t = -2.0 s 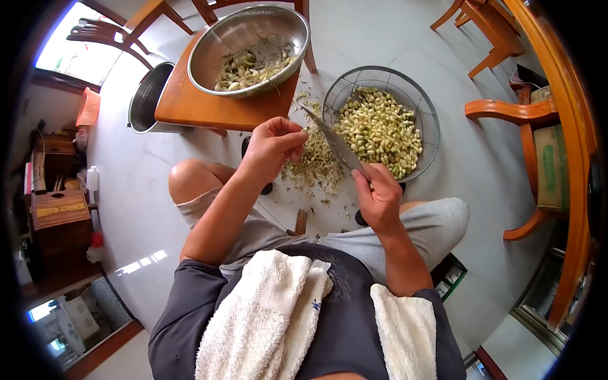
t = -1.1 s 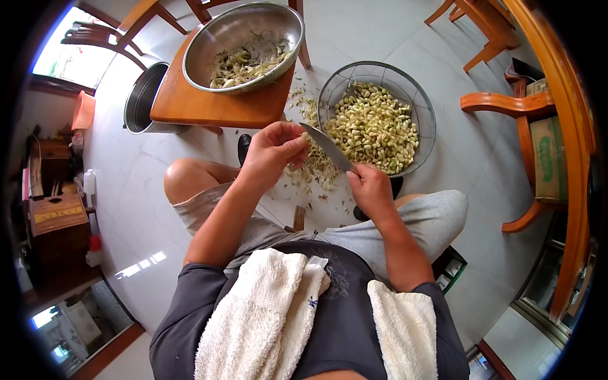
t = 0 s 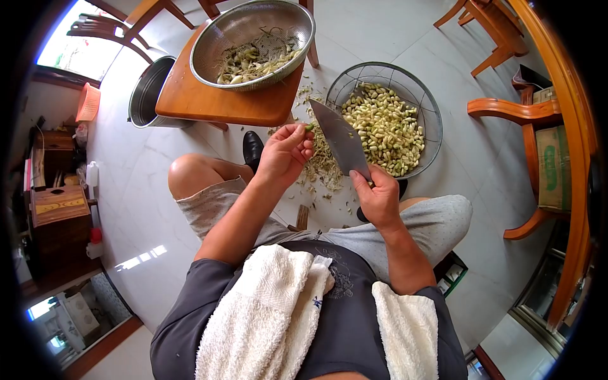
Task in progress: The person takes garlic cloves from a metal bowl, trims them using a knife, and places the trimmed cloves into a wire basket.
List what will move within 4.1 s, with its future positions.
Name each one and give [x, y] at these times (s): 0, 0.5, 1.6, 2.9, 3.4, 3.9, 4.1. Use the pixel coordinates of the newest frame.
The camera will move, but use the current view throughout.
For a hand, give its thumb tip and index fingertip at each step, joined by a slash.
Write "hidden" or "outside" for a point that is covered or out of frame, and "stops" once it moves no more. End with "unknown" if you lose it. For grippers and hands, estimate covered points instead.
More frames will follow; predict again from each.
steel kitchen knife: [343, 142] [349, 137] [411, 124] [352, 138] [344, 145] [343, 173] [339, 179]
garlic clove: [308, 127] [321, 144] hidden hidden hidden hidden hidden
garlic clove: hidden hidden hidden [316, 117] [320, 124] [357, 116] hidden
left hand: [299, 128]/[304, 127] [314, 144]/[319, 134] [292, 44]/[278, 49] [308, 120]/[307, 119] [313, 126]/[312, 124] [357, 116]/[354, 116] [378, 89]/[375, 81]
right hand: [355, 174]/[355, 166] [356, 172]/[356, 166] [406, 151]/[405, 154] [364, 172]/[365, 165] [362, 172]/[362, 162] [358, 189]/[363, 190] [356, 194]/[361, 195]

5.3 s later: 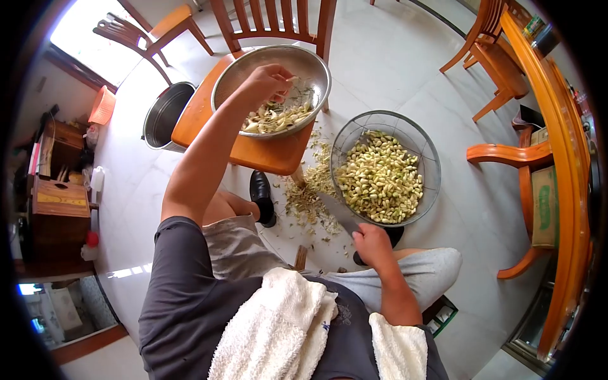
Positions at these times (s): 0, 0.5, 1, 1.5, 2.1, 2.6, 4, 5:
steel kitchen knife: [342, 215] [341, 198] [343, 204] [349, 196] [338, 199] [332, 202] [327, 227] [340, 196]
garlic clove: [292, 80] [312, 175] [313, 183] [326, 186] [326, 194] [321, 197] hidden hidden
left hand: [292, 83]/[293, 79] [308, 177]/[305, 178] [312, 185]/[311, 184] [318, 183]/[319, 182] [322, 187]/[319, 188] [318, 188]/[315, 190] [307, 103]/[297, 101] [317, 176]/[321, 180]
right hand: [356, 233]/[359, 234] [357, 222]/[357, 214] [359, 226]/[360, 223] [358, 225]/[360, 218] [356, 227]/[357, 218] [353, 230]/[353, 220] [342, 242]/[346, 242] [361, 229]/[363, 214]

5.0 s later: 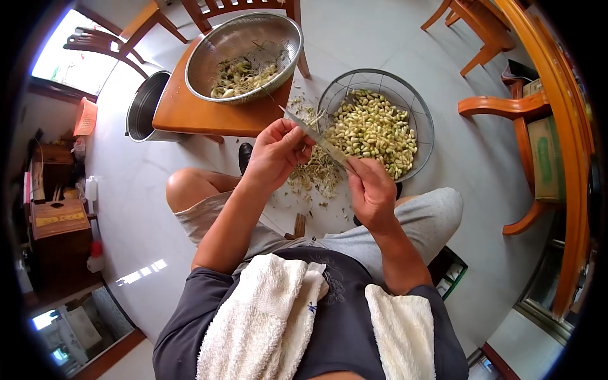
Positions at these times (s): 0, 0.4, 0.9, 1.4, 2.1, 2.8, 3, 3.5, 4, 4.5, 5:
steel kitchen knife: [324, 143] [324, 146] [333, 153] [339, 145] [331, 150] [335, 176] [330, 181] [328, 182] [341, 148] [322, 148] [318, 151]
garlic clove: [307, 131] [302, 133] [297, 136] [292, 125] [302, 133] hidden hidden hidden hidden hidden hidden
garlic clove: hidden hidden hidden hidden hidden hidden hidden hidden [265, 72] [296, 130] hidden
left hand: [295, 125]/[300, 129] [306, 134]/[308, 136] [288, 134]/[304, 124] [291, 126]/[290, 120] [300, 133]/[297, 128] [347, 69]/[343, 69] [283, 56]/[269, 57] [267, 63]/[261, 63] [258, 76]/[264, 70] [297, 136]/[293, 128] [302, 141]/[299, 135]
right hand: [352, 177]/[351, 159] [354, 180]/[353, 160] [350, 177]/[352, 177] [354, 176]/[353, 171] [353, 178]/[352, 173] [353, 194]/[359, 196] [349, 196]/[354, 198] [348, 198]/[351, 198] [357, 177]/[359, 174] [350, 176]/[348, 162] [351, 181]/[349, 163]

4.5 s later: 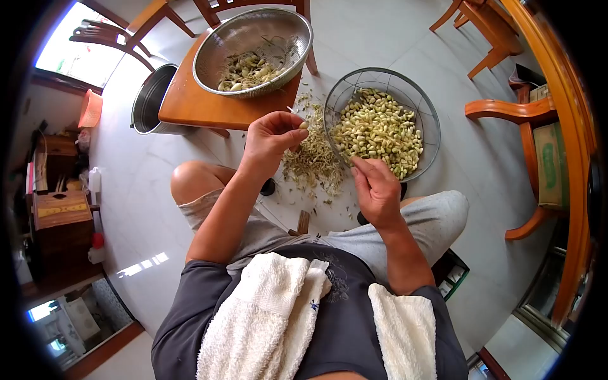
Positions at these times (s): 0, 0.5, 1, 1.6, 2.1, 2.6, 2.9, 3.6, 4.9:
steel kitchen knife: [330, 144] [325, 148] [323, 147] [342, 149] [349, 142] [353, 139] [376, 134] [355, 138] [330, 172]
garlic clove: [304, 125] hidden hidden [300, 129] [298, 121] [327, 123] [337, 117] [344, 123] hidden
left hand: [305, 131]/[302, 124] [310, 137]/[306, 130] [308, 141]/[303, 135] [293, 124]/[298, 121] [298, 118]/[299, 125] [320, 122]/[321, 123] [330, 117]/[329, 117] [338, 123]/[337, 124] [261, 60]/[254, 60]
right hand: [357, 173]/[356, 159] [358, 179]/[356, 160] [353, 177]/[352, 162] [359, 174]/[362, 177] [365, 174]/[364, 168] [372, 170]/[372, 160] [384, 165]/[385, 161] [377, 168]/[377, 160] [349, 188]/[353, 190]

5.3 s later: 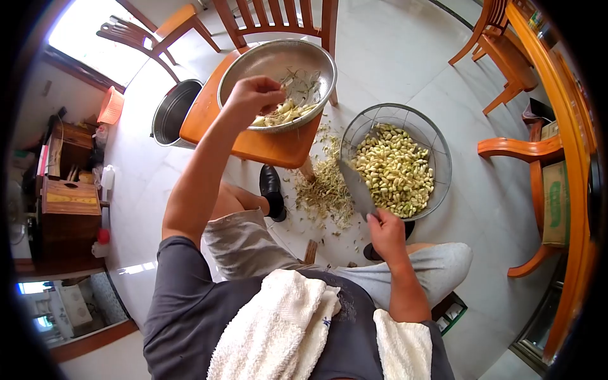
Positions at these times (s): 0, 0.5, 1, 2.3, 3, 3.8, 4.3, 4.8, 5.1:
steel kitchen knife: [358, 191] [338, 196] [333, 202] [329, 204] [349, 194] [345, 197] [344, 206] [345, 215] [344, 217]
garlic clove: [284, 87] hidden hidden hidden [318, 188] [324, 186] [323, 187] hidden hidden
left hand: [283, 95]/[281, 91] [328, 192]/[327, 189] [324, 192]/[326, 188] [319, 193]/[322, 191] [315, 190]/[319, 182] [322, 187]/[319, 184] [322, 187]/[318, 186] [388, 163]/[388, 148] [298, 78]/[296, 78]
right hand: [370, 216]/[374, 215] [366, 226]/[364, 210] [363, 225]/[362, 212] [362, 226]/[358, 212] [363, 220]/[362, 212] [362, 223]/[359, 214] [360, 226]/[362, 223] [360, 233]/[364, 234] [360, 235]/[365, 235]

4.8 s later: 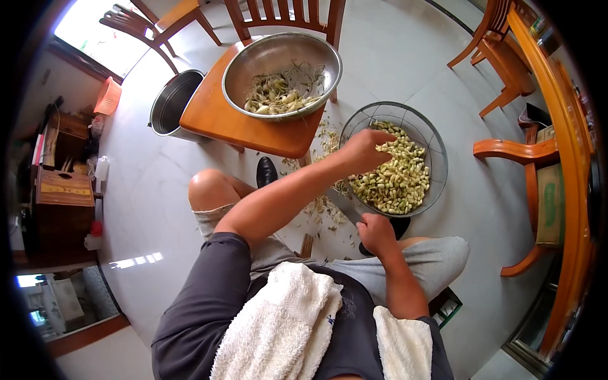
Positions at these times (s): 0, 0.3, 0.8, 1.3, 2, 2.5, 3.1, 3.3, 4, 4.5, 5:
steel kitchen knife: [345, 206] [344, 208] [339, 208] [339, 206] [356, 183] [338, 186] [351, 188] [348, 185] [336, 186] [332, 191] [333, 193]
garlic clove: hidden hidden hidden hidden [318, 164] [328, 180] [320, 173] [317, 172] [323, 179] [314, 183] [316, 186]
left hand: [390, 154]/[390, 140] [304, 70]/[302, 70] [279, 83]/[280, 80] [284, 77]/[282, 73] [316, 166]/[314, 165] [328, 181]/[323, 177] [318, 176]/[318, 168] [314, 171]/[318, 164] [318, 176]/[316, 173] [317, 182]/[319, 178] [315, 182]/[317, 181]
right hand: [359, 224]/[364, 226] [360, 226]/[364, 227] [355, 224]/[359, 226] [355, 224]/[359, 226] [370, 211]/[371, 201] [363, 214]/[363, 202] [367, 212]/[368, 208] [364, 212]/[364, 206] [364, 214]/[363, 202] stops

